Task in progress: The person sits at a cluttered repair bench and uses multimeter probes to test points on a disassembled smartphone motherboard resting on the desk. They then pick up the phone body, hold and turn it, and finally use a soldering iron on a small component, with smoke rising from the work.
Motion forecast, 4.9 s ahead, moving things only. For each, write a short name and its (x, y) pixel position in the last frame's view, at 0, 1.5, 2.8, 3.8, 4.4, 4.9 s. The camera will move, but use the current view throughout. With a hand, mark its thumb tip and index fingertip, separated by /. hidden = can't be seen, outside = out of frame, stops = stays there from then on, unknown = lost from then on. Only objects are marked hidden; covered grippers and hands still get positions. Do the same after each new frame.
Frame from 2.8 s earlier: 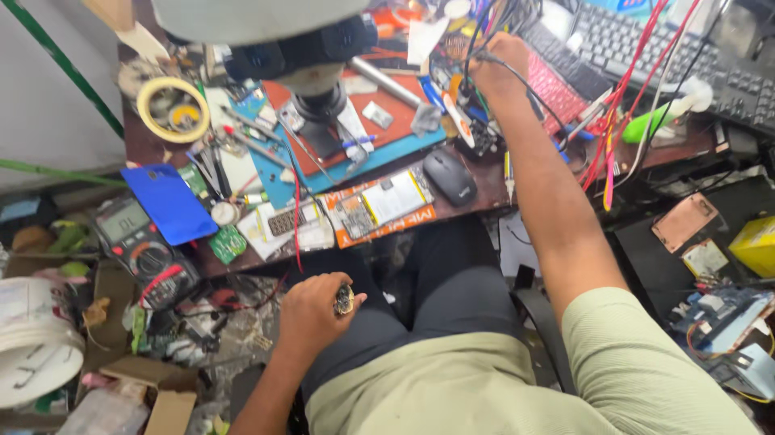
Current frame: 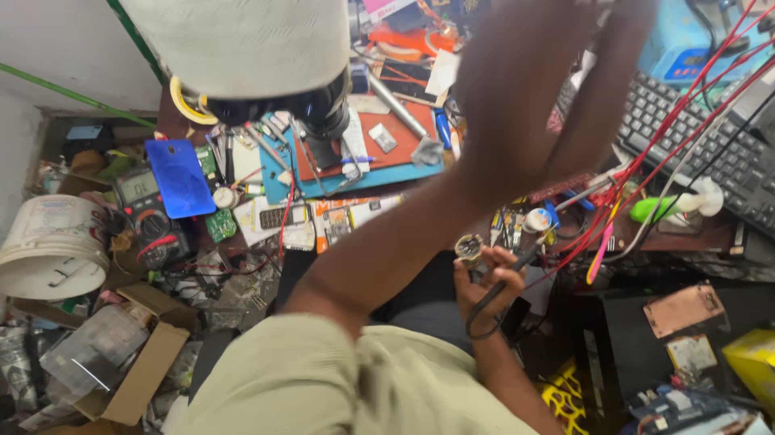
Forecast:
small patterned flux cup: (469, 249) (305, 296) (300, 277) (303, 283) (304, 285) (285, 262)
soldering iron with dark gray handle: (509, 277) (403, 285) (396, 285) (359, 301) (365, 300) (374, 261)
left hand: (704, 68)/(719, 4) (312, 308)/(297, 280) (306, 285)/(289, 263) (312, 291)/(295, 268) (314, 293)/(297, 270) (296, 273)/(275, 248)
right hand: (451, 244)/(507, 253) (417, 290)/(407, 270) (392, 289)/(405, 280) (354, 303)/(362, 293) (363, 304)/(369, 294) (368, 260)/(372, 255)

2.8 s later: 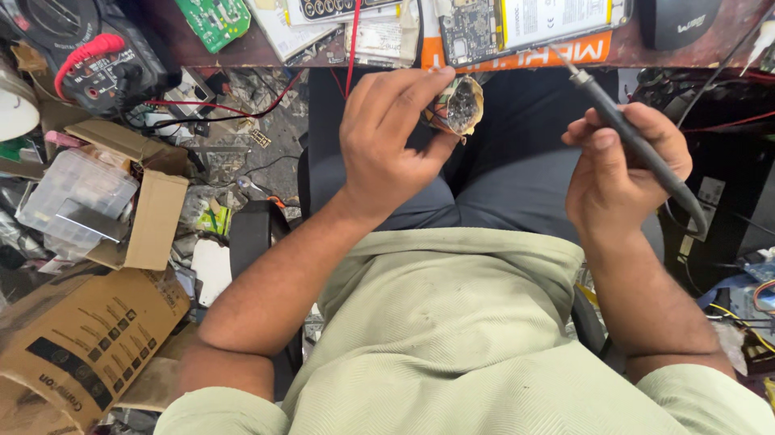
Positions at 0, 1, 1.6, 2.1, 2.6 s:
small patterned flux cup: (455, 105) (461, 117) (464, 120) (422, 71) (430, 68)
soldering iron with dark gray handle: (613, 117) (554, 148) (558, 146) (570, 70) (589, 88)
left hand: (453, 120)/(448, 73) (468, 131)/(457, 86) (471, 135)/(464, 89) (433, 96)/(413, 36) (443, 76)/(417, 54)
right hand: (608, 125)/(629, 107) (554, 153)/(554, 133) (561, 155)/(560, 135) (560, 68)/(564, 58) (540, 70)/(545, 84)

